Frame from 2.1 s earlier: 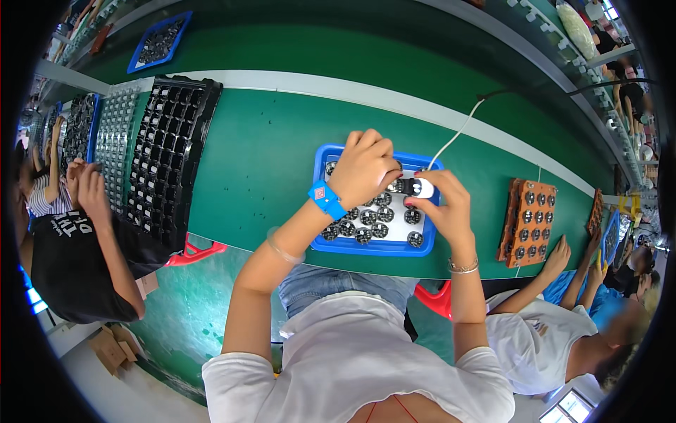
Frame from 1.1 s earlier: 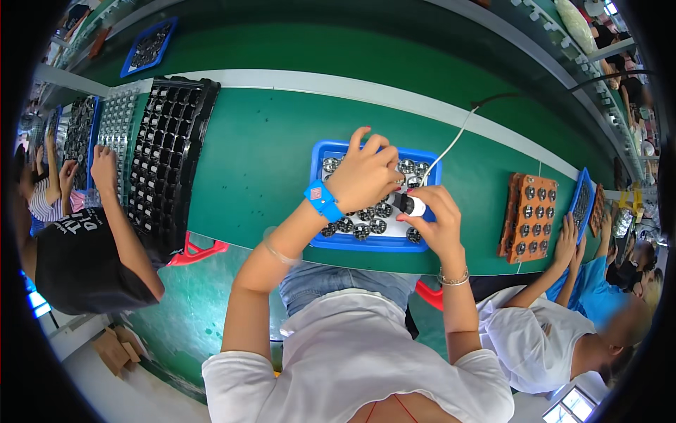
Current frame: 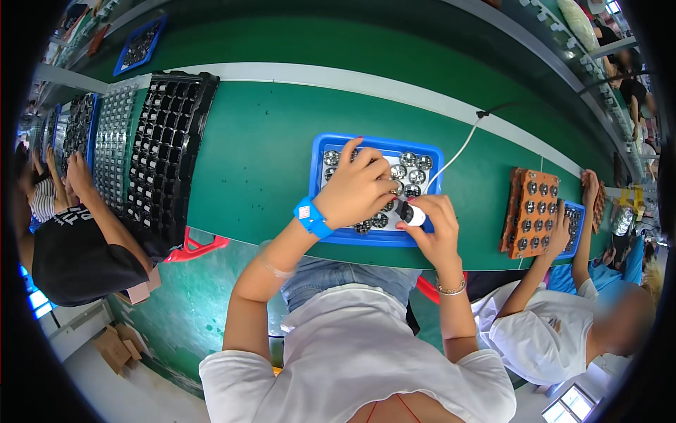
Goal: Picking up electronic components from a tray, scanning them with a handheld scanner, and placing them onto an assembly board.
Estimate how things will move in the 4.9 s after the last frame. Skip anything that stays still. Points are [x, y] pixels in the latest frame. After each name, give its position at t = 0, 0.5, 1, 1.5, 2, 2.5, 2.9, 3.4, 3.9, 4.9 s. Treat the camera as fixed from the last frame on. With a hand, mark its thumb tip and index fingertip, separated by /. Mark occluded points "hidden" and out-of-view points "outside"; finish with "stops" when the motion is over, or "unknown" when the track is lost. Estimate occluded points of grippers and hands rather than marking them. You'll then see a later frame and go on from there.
white and black corded handheld scanner: [410, 214] [421, 210] [403, 230] [458, 218] [445, 162] [411, 155] [400, 157] [474, 132] [455, 169] [397, 173]
left hand: [388, 199]/[391, 192] [390, 218]/[391, 211] [382, 211]/[388, 206] [385, 236]/[383, 231] [437, 220]/[429, 180] [361, 164]/[363, 158] [367, 165]/[371, 161] [388, 166]/[390, 162] [422, 181]/[426, 174] [351, 194]/[354, 187]
right hand: [397, 227]/[413, 204] [407, 221]/[425, 203] [392, 242]/[407, 221] [459, 227]/[464, 206] [447, 169]/[459, 149] [402, 160]/[406, 151] [393, 160]/[394, 153] [449, 135]/[467, 127] [434, 183]/[462, 157] [389, 188]/[394, 162]

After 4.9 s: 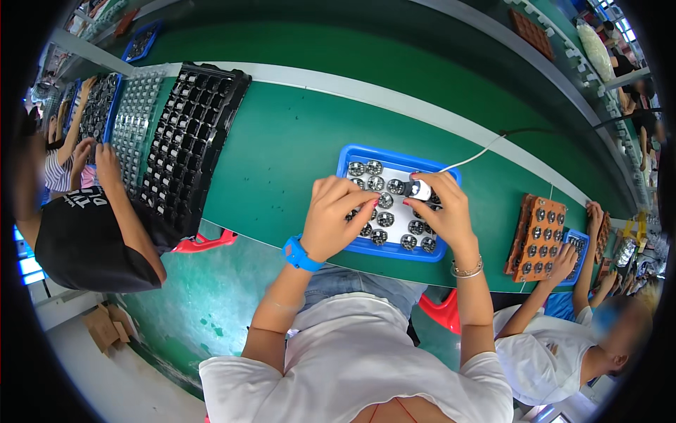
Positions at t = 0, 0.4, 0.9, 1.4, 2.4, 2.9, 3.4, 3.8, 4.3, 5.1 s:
white and black corded handheld scanner: [417, 189] [428, 187] [406, 210] [439, 212] [410, 245] [413, 238] [403, 173] [426, 169] [398, 191] [413, 188]
left hand: [373, 205]/[376, 199] [398, 188]/[397, 184] [397, 191]/[397, 183] [397, 202]/[397, 198] [400, 220]/[402, 212] [385, 249]/[383, 243] [381, 224]/[383, 215] [384, 173]/[383, 170] [373, 191]/[376, 184] [383, 192]/[382, 189]
right hand: [408, 203]/[415, 179] [421, 200]/[432, 176] [397, 225]/[409, 202] [427, 224]/[436, 204] [405, 254]/[411, 235] [409, 249]/[416, 229] [395, 184]/[403, 163] [414, 182]/[425, 163] [392, 204]/[399, 182] [405, 200]/[416, 179]

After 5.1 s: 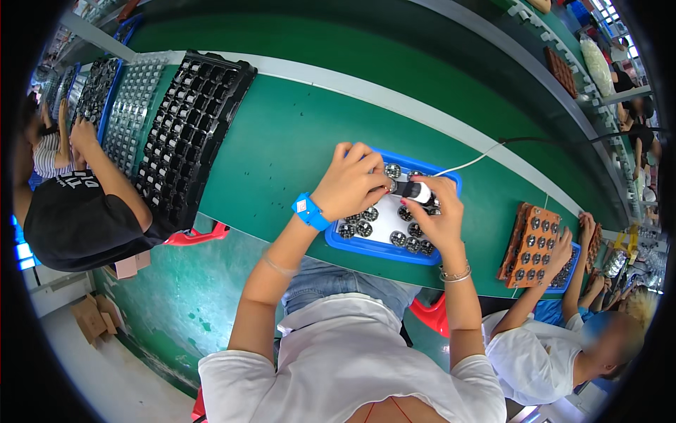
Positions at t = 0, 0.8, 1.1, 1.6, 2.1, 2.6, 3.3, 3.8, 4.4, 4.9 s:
white and black corded handheld scanner: [414, 190] [394, 203] [413, 218] [391, 221] [387, 242] [401, 237] [384, 164] [391, 170] [390, 186] [385, 185]
left hand: [384, 194]/[382, 190] [370, 208]/[373, 203] [381, 207]/[382, 203] [368, 225]/[368, 217] [376, 222]/[377, 217] [366, 242]/[364, 237] [363, 185]/[359, 179] [369, 180]/[367, 175] [363, 176]/[367, 167] [354, 191]/[353, 187]
right hand: [405, 203]/[417, 182] [388, 218]/[395, 194] [402, 228]/[414, 207] [387, 234]/[392, 213] [379, 253]/[388, 233] [394, 247]/[404, 227] [388, 179]/[380, 153] [390, 185]/[388, 158] [387, 201]/[391, 174] [382, 200]/[382, 175]

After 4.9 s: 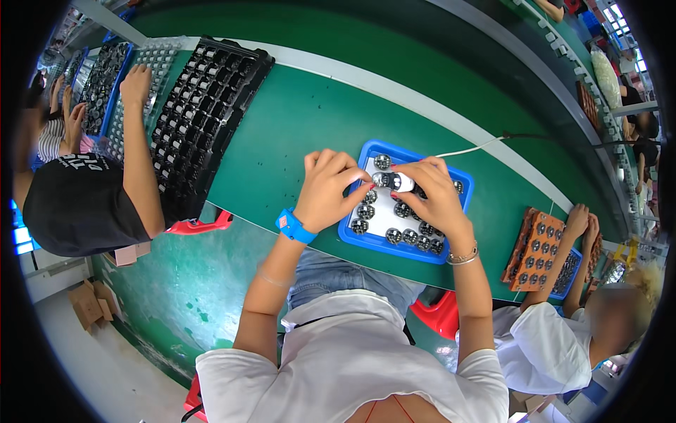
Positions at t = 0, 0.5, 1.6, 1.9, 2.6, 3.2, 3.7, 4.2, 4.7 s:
white and black corded handheld scanner: [399, 182] [433, 181] [397, 194] [422, 190] [387, 217] [387, 232] [381, 233] [524, 285] [485, 306]
blue plastic tray of round components: [406, 203] [406, 203] [406, 203] [406, 203] [406, 203] [406, 203] [406, 203] [408, 203] [441, 114]
left hand: [367, 187]/[367, 182] [384, 185]/[383, 179] [375, 205]/[373, 198] [372, 197]/[372, 192] [367, 218]/[366, 210] [368, 217]/[369, 209] [364, 238]/[364, 229] [380, 253]/[385, 210] [426, 150]/[436, 104]
right hand: [395, 197]/[396, 172] [417, 194]/[428, 170] [392, 208]/[393, 181] [413, 206]/[423, 182] [384, 231]/[385, 204] [385, 243]/[384, 219] [382, 243]/[379, 221] [535, 292]/[540, 260] [509, 300]/[505, 297]

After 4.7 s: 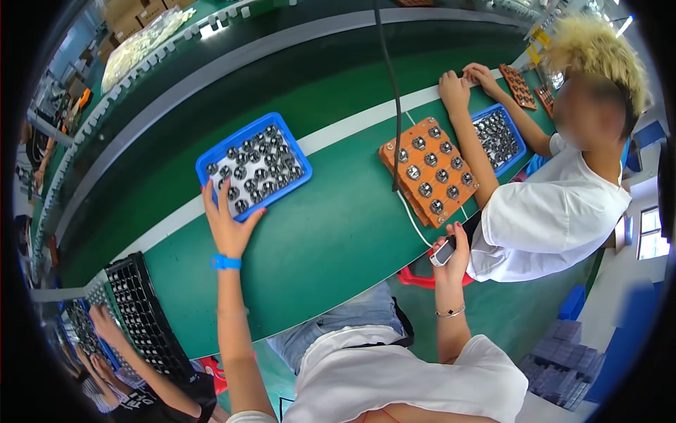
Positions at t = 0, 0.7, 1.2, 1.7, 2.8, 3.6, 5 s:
white and black corded handheld scanner: [444, 251] [442, 255] [395, 261] [360, 219] [310, 224] [303, 223] [328, 211]
blue plastic tray of round components: [255, 167] [242, 128] stops
orange assembly board: [431, 171] [422, 178] [306, 248] [289, 261] stops
small round electronic component: [434, 132] [418, 137] [322, 208] [301, 226] hidden hidden [305, 224]
left hand: [260, 210]/[226, 180] [360, 179]/[349, 151] [273, 279]/[276, 265] [256, 272]/[241, 256] [273, 250]/[261, 229] [277, 249]/[275, 242] [293, 240]/[284, 219]
right hand: [459, 224]/[455, 225] [441, 225]/[440, 213] [382, 227]/[375, 224] [361, 234]/[364, 185] [307, 239]/[304, 209] [300, 239]/[297, 214] [322, 228]/[326, 198]

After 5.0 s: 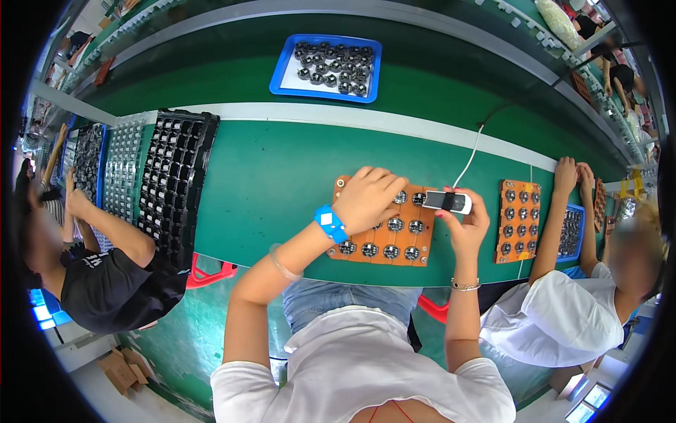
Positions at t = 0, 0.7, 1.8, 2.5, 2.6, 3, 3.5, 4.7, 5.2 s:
white and black corded handheld scanner: [449, 202] [435, 207] [453, 210] [465, 220] [460, 228] [442, 236] [469, 233] [431, 231] [418, 233]
small round electronic component: [418, 199] [410, 201] [430, 207] [422, 199] stops
left hand: [395, 205]/[403, 182] [412, 211]/[424, 178] [432, 218]/[445, 185] [420, 214]/[429, 194] [416, 229]/[424, 212] [425, 241]/[427, 224] [413, 234]/[425, 211] [373, 230]/[380, 210] [394, 244]/[395, 212]
right hand: [434, 211]/[454, 191] [419, 217]/[435, 196] [437, 220]/[466, 180] [451, 230]/[470, 210] [447, 237]/[462, 220] [435, 242]/[442, 222] [456, 240]/[473, 220] [421, 240]/[432, 217] [408, 240]/[415, 218]

